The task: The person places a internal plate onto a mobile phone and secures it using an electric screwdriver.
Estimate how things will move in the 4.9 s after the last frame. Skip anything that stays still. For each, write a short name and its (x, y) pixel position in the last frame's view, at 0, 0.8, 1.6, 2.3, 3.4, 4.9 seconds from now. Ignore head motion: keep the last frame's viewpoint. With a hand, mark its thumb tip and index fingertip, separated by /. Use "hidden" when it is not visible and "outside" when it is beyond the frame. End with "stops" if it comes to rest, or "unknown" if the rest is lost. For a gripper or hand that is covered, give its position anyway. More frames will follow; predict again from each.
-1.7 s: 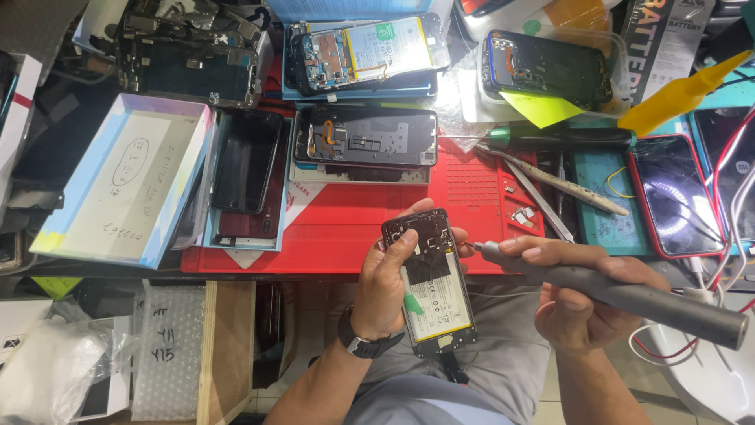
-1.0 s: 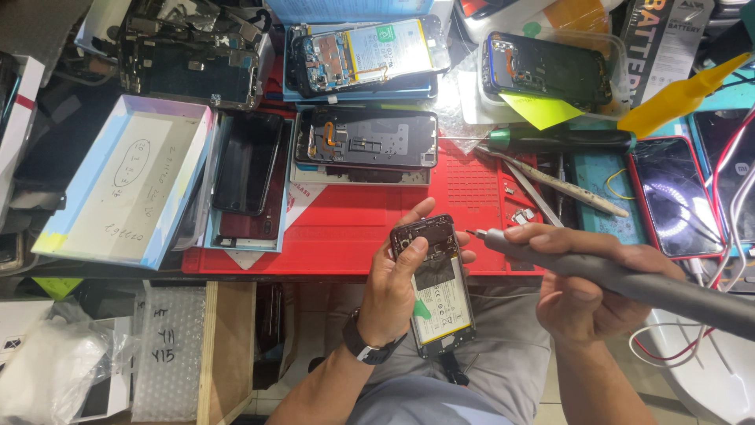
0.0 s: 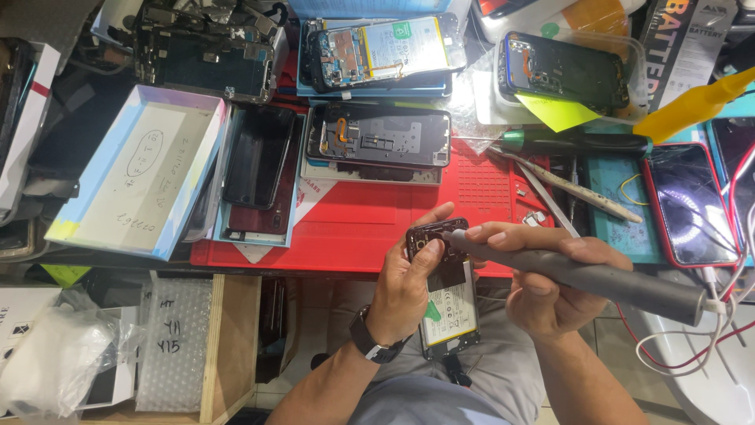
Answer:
gray electric screwdriver: (574, 272) (566, 264) (561, 253) (560, 256) (520, 101) (602, 282)
right hand: (540, 288)/(569, 239) (520, 266)/(547, 232) (518, 263)/(539, 226) (516, 264)/(539, 226) (500, 105)/(517, 85) (570, 290)/(600, 261)

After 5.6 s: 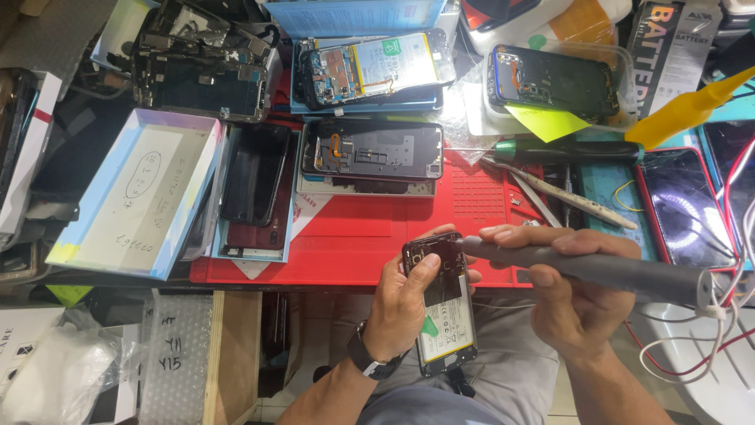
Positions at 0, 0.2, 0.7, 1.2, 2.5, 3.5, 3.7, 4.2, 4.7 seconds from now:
gray electric screwdriver: (587, 268) (578, 273) (571, 272) (569, 272) (505, 125) (595, 190) (599, 206) (592, 212) (592, 212)
right hand: (540, 269)/(567, 242) (532, 276)/(559, 246) (521, 273)/(553, 243) (518, 273)/(543, 241) (483, 130)/(498, 106) (591, 196)/(595, 168) (584, 214)/(595, 180) (577, 218)/(586, 183) (573, 217)/(585, 183)

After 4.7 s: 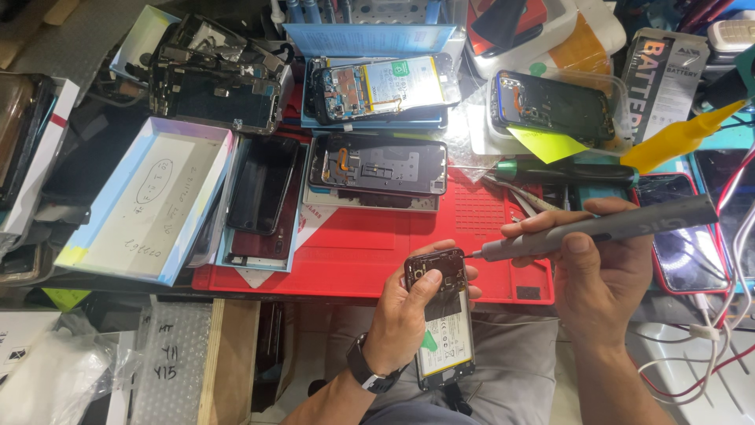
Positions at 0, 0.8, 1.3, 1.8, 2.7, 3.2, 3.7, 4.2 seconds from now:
gray electric screwdriver: (595, 231) (599, 233) (599, 241) (573, 311) (585, 282) (585, 278) (602, 191) (495, 149)
left hand: (434, 271)/(453, 246) (438, 269)/(456, 245) (439, 269)/(457, 245) (439, 269)/(457, 245) (439, 270)/(458, 246) (436, 270)/(457, 247) (436, 274)/(457, 250) (436, 273)/(461, 261)
right hand: (577, 236)/(588, 204) (581, 240)/(593, 208) (574, 247)/(590, 216) (528, 302)/(551, 277) (538, 280)/(563, 250) (540, 278)/(564, 250) (575, 193)/(594, 170) (487, 152)/(493, 128)

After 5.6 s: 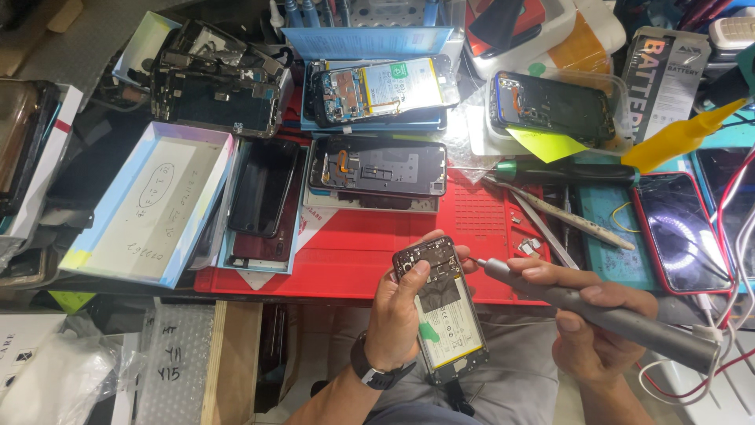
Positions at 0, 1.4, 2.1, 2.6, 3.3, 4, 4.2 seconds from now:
gray electric screwdriver: (599, 312) (607, 296) (607, 295) (602, 301) (543, 301) stops
left hand: (424, 262)/(443, 233) (431, 263)/(463, 254) (431, 262)/(464, 253) (433, 264)/(445, 230) stops
right hand: (568, 316)/(592, 291) (585, 303)/(601, 278) (583, 303)/(599, 278) (606, 324)/(622, 289) (516, 310)/(532, 280) (507, 311)/(527, 280) (504, 309)/(527, 280)

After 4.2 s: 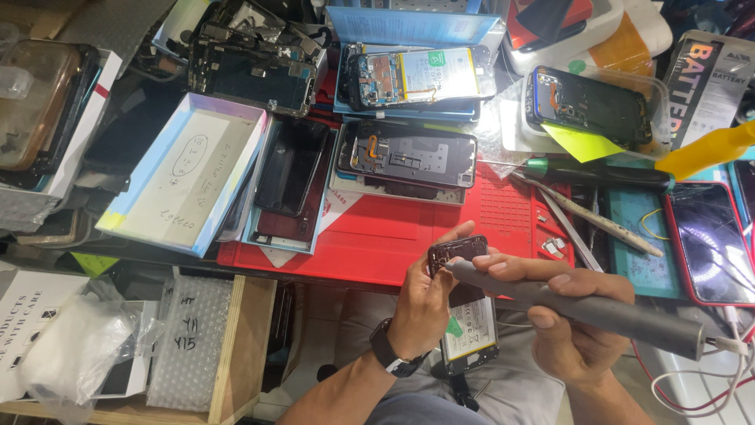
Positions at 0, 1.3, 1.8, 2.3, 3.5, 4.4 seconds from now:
gray electric screwdriver: (576, 305) (551, 296) (552, 291) (559, 289) (521, 144) (649, 248)
left hand: (452, 256)/(472, 225) (440, 264)/(467, 226) (438, 262)/(465, 225) (449, 259)/(468, 228) (461, 261)/(473, 228) (452, 258)/(449, 215)
right hand: (536, 308)/(563, 281) (502, 293)/(521, 267) (503, 291)/(520, 265) (514, 292)/(529, 264) (498, 147)/(511, 124) (633, 253)/(644, 232)

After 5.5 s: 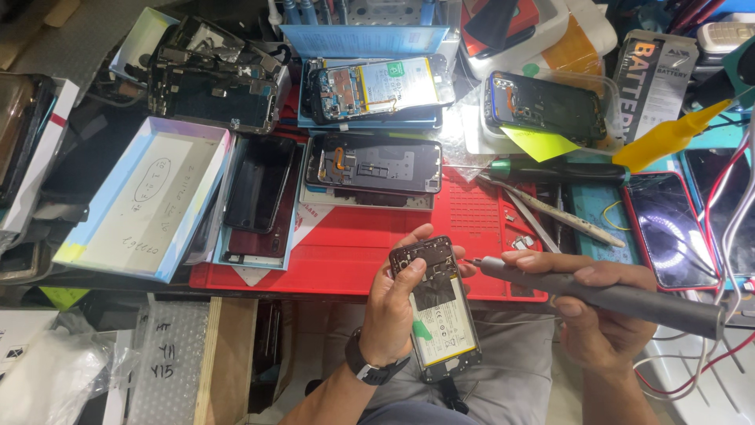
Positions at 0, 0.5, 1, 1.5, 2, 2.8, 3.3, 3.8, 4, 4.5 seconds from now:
gray electric screwdriver: (598, 294) (598, 293) (600, 293) (600, 289) (599, 285) (541, 273) (534, 273) (520, 285) (517, 278) (514, 285)
right hand: (565, 301)/(588, 272) (565, 302)/(583, 274) (569, 298)/(587, 273) (569, 297)/(585, 271) (569, 291)/(585, 267) (514, 287)/(528, 257) (508, 283)/(520, 254) (475, 286)/(488, 259) (475, 281)/(487, 255) (470, 286)/(483, 259)

